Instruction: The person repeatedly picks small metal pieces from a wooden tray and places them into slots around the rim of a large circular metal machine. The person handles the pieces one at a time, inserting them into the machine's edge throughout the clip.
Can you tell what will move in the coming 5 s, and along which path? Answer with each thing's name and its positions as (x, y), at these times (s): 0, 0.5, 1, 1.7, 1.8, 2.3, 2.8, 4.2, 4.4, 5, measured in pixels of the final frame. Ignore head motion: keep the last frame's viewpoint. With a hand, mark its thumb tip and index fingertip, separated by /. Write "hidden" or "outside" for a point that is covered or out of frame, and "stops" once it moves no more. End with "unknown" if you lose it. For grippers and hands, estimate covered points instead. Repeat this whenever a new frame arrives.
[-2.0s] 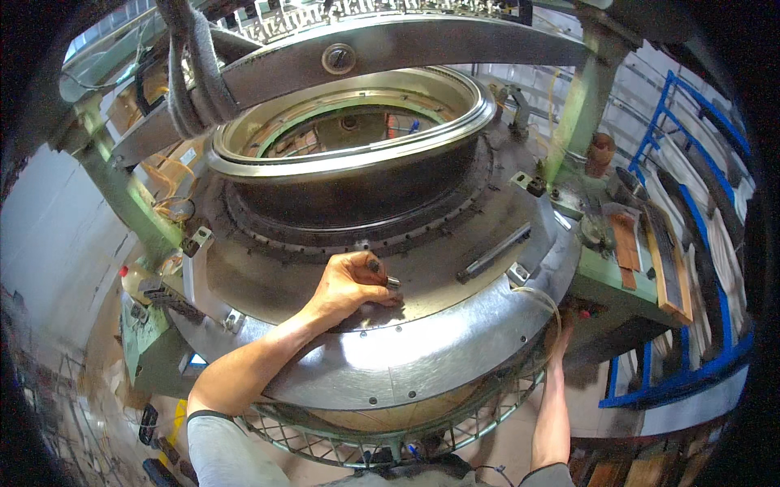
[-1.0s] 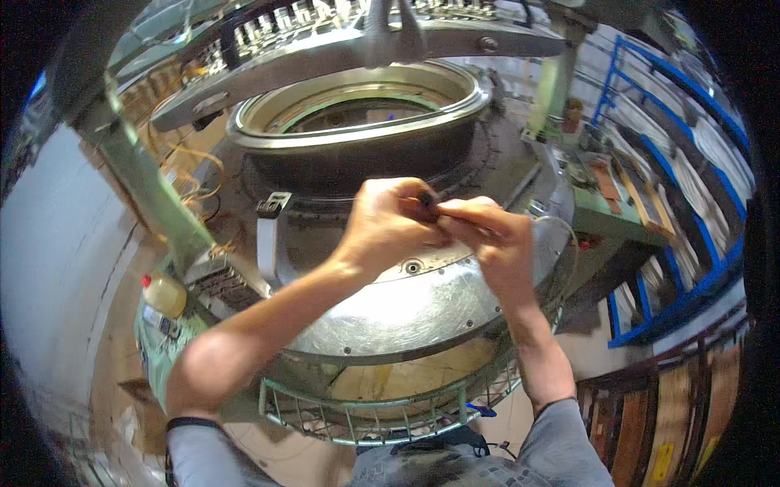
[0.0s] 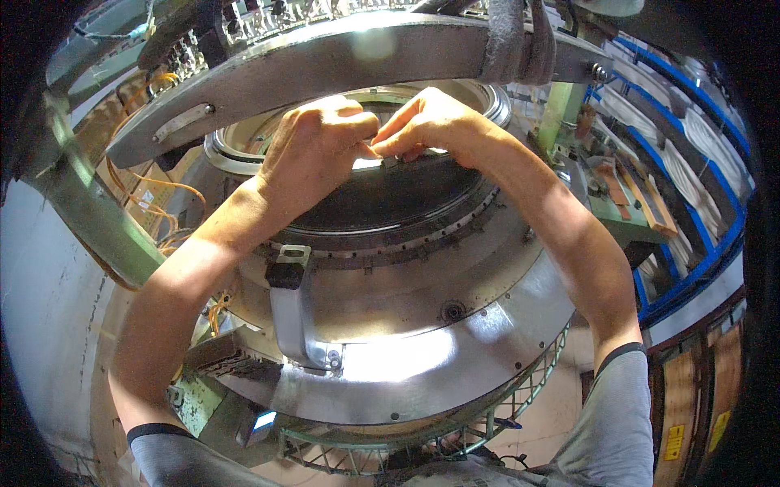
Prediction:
small stack of thin metal sinkers: (370, 149) (375, 153) (375, 153) (378, 152) (379, 152) (387, 151) (398, 150) (412, 147) stops
left hand: (361, 139)/(358, 134) (364, 148)/(364, 143) (358, 145)/(363, 143) (365, 149)/(371, 144) (366, 148)/(372, 144) (374, 149)/(385, 143) (388, 149)/(394, 142) (403, 146)/(410, 139) (403, 142)/(408, 140) (408, 144)/(416, 137)
right hand: (378, 153)/(377, 145) (374, 153)/(378, 147) (379, 147)/(380, 146) (381, 147)/(383, 147) (382, 148)/(383, 146) (387, 147)/(386, 143) (398, 148)/(393, 141) (408, 145)/(405, 142) (407, 144)/(403, 139) (415, 142)/(408, 138)

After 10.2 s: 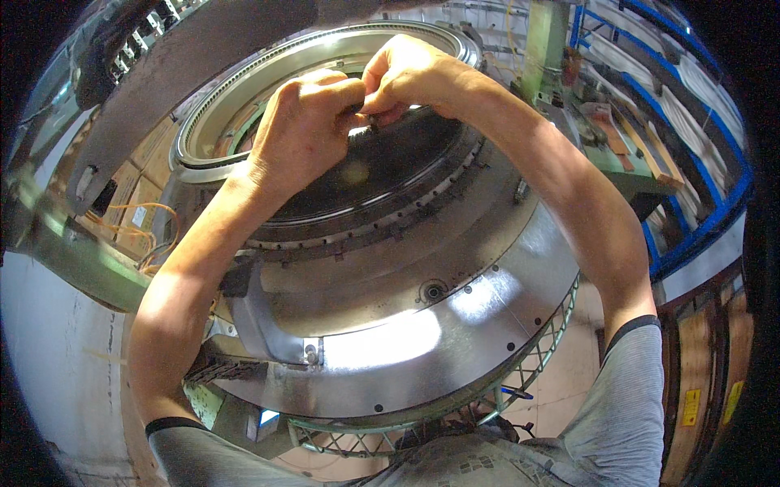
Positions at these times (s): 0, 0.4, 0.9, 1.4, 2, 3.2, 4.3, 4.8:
left hand: (354, 112)/(354, 108) (358, 106)/(352, 106) (355, 116)/(363, 106) (331, 125)/(334, 97) (315, 151)/(317, 118) (393, 385)/(378, 368) stops
right hand: (361, 112)/(368, 106) (363, 110)/(366, 108) (371, 108)/(366, 102) (358, 139)/(355, 120) (343, 155)/(339, 132) (331, 152)/(325, 119) (361, 146)/(346, 113) (363, 141)/(351, 110)

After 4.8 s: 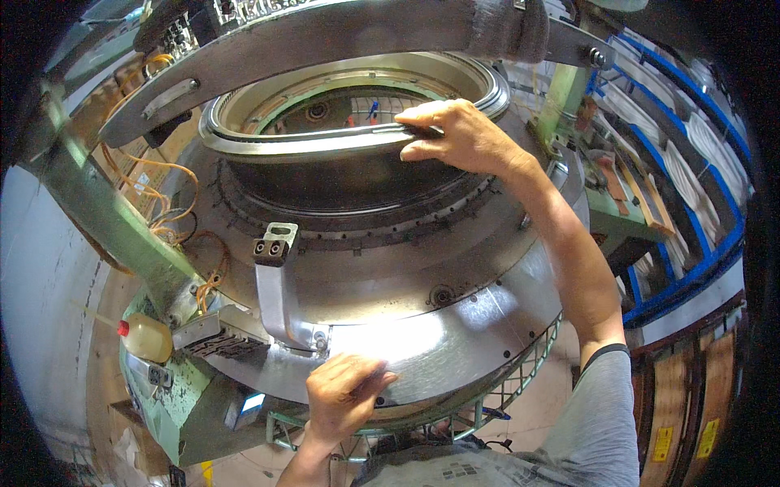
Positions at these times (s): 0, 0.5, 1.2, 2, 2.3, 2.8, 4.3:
left hand: (392, 378)/(384, 363) (391, 376)/(383, 365) (388, 378)/(383, 364) (376, 363)/(372, 358) (363, 354)/(359, 345) (548, 384)/(544, 373) (660, 230)/(650, 233)
right hand: (403, 148)/(396, 118) (375, 130)/(371, 118) (400, 124)/(395, 117) (415, 119)/(415, 124) (539, 249)/(539, 239) (590, 395)/(599, 373) (640, 185)/(637, 182)

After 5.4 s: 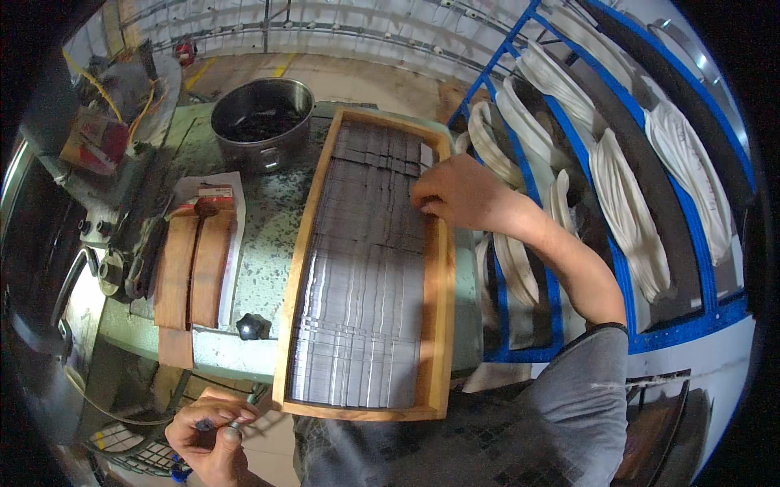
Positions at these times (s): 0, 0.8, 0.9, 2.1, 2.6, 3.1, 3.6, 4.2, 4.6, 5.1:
small stack of thin metal sinkers: hidden hidden hidden (433, 180) (381, 288) (228, 456) outside outside hidden hidden
left hand: (231, 426)/(218, 414) (238, 417)/(227, 407) (240, 417)/(229, 406) (365, 256)/(366, 244) (352, 277)/(355, 249) (341, 427)/(334, 391) outside outside unknown
right hand: (427, 208)/(425, 200) (435, 209)/(423, 198) (435, 209)/(423, 199) (436, 191)/(422, 177) (406, 317)/(390, 309) (394, 437)/(375, 450) outside unknown

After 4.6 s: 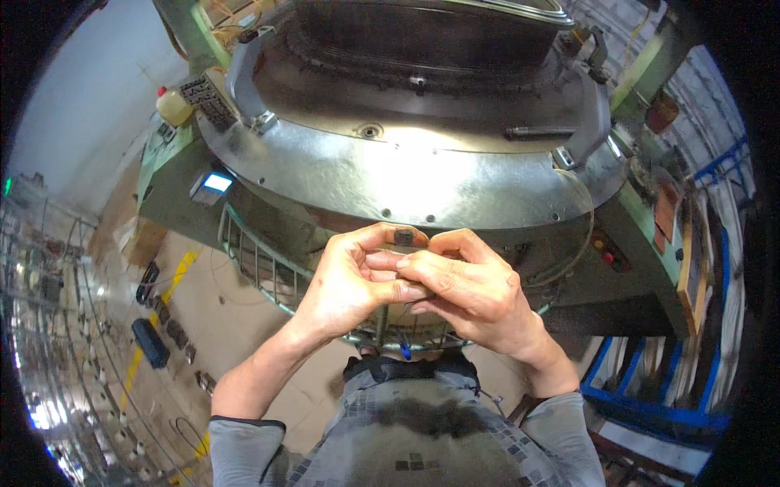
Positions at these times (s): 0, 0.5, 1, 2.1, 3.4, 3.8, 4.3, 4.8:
small stack of thin metal sinkers: (461, 296) (385, 223) (375, 251) (366, 308) (376, 315) (368, 296) (365, 160) (383, 71)
left hand: (422, 293)/(419, 236) (382, 226)/(391, 182) (376, 268)/(385, 203) (366, 316)/(373, 263) (374, 289)/(383, 268) (366, 304)/(365, 259) (368, 182)/(359, 160) (386, 23)/(384, 12)
right hand: (422, 308)/(409, 258) (378, 248)/(384, 199) (361, 276)/(367, 228) (352, 322)/(364, 291) (363, 326)/(376, 297) (364, 309)/(368, 275) (371, 173)/(372, 142) (380, 14)/(376, 0)

